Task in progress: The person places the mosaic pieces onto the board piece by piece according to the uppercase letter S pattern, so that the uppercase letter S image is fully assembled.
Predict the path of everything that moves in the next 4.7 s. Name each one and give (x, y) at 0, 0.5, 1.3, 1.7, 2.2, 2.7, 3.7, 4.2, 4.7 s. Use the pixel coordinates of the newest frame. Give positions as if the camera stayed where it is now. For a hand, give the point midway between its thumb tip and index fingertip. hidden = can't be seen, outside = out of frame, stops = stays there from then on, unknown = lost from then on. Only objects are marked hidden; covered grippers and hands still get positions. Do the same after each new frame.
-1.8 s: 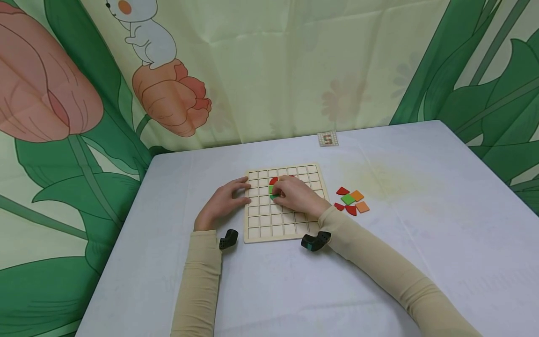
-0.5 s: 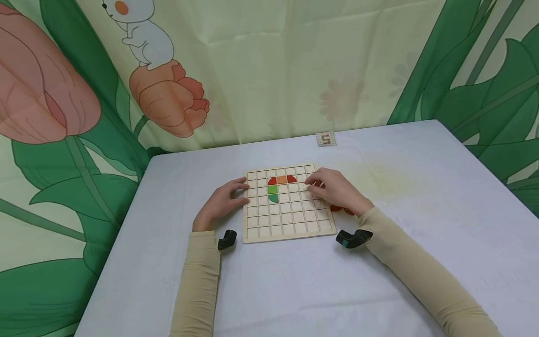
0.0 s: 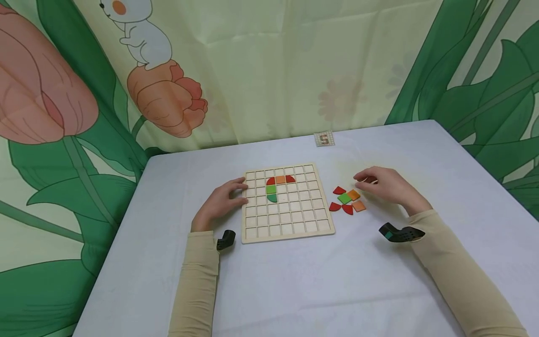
orange square tile: (354, 195) (354, 195) (353, 195) (356, 191) (358, 190) (357, 190) (313, 190) (297, 197) (288, 196)
right hand: (358, 183) (362, 190) (358, 194) (362, 191) (360, 193) (360, 193) (314, 193) (298, 200) (287, 200)

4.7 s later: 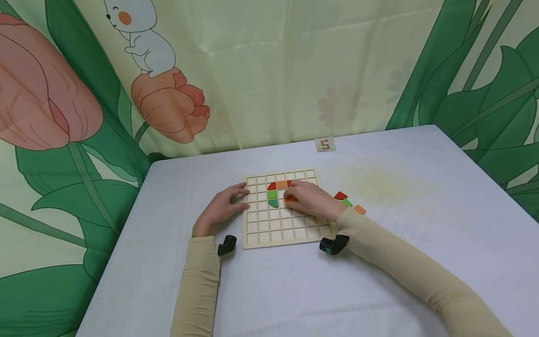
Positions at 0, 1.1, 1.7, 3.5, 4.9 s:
right hand: (288, 204) (286, 203) (286, 202) (352, 193) (337, 197)

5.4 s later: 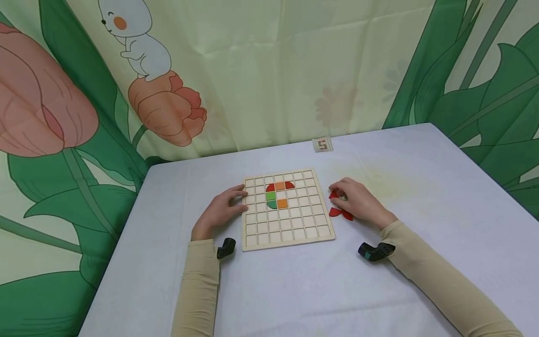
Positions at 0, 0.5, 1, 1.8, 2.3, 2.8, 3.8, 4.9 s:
red quarter-circle tile: (334, 196) (324, 194) (298, 201) (292, 202) stops
right hand: (334, 196) (324, 195) (299, 203) (294, 204) (294, 204) (294, 204) (295, 203) (367, 195)

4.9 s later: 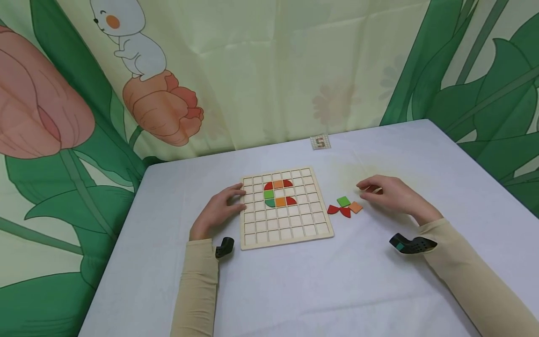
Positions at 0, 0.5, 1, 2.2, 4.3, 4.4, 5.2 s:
light green square tile: (344, 201) (344, 201) (342, 201) (348, 195) (297, 209) (296, 209) (292, 210)
right hand: (364, 193) (355, 199) (349, 202) (351, 197) (297, 212) stops

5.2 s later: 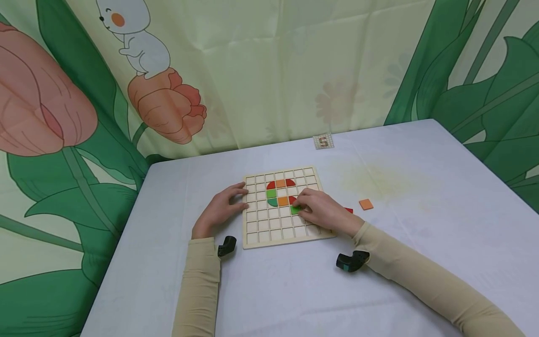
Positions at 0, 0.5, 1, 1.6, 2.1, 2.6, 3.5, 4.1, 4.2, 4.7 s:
right hand: (299, 211) (298, 211) (312, 205) (350, 196) (364, 202) (368, 206) (364, 205) (364, 205) (363, 206) (350, 214)

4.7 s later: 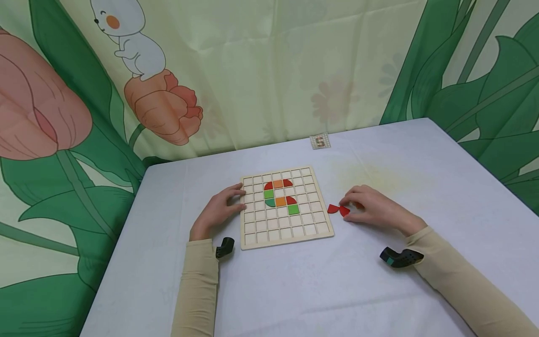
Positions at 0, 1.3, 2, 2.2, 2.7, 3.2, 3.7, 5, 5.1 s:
red quarter-circle tile: (344, 211) (340, 201) (310, 208) (298, 214) (300, 216) (294, 219) stops
right hand: (347, 213) (342, 204) (311, 212) (301, 217) (302, 218) (298, 222) (297, 222) (317, 206) (325, 204)

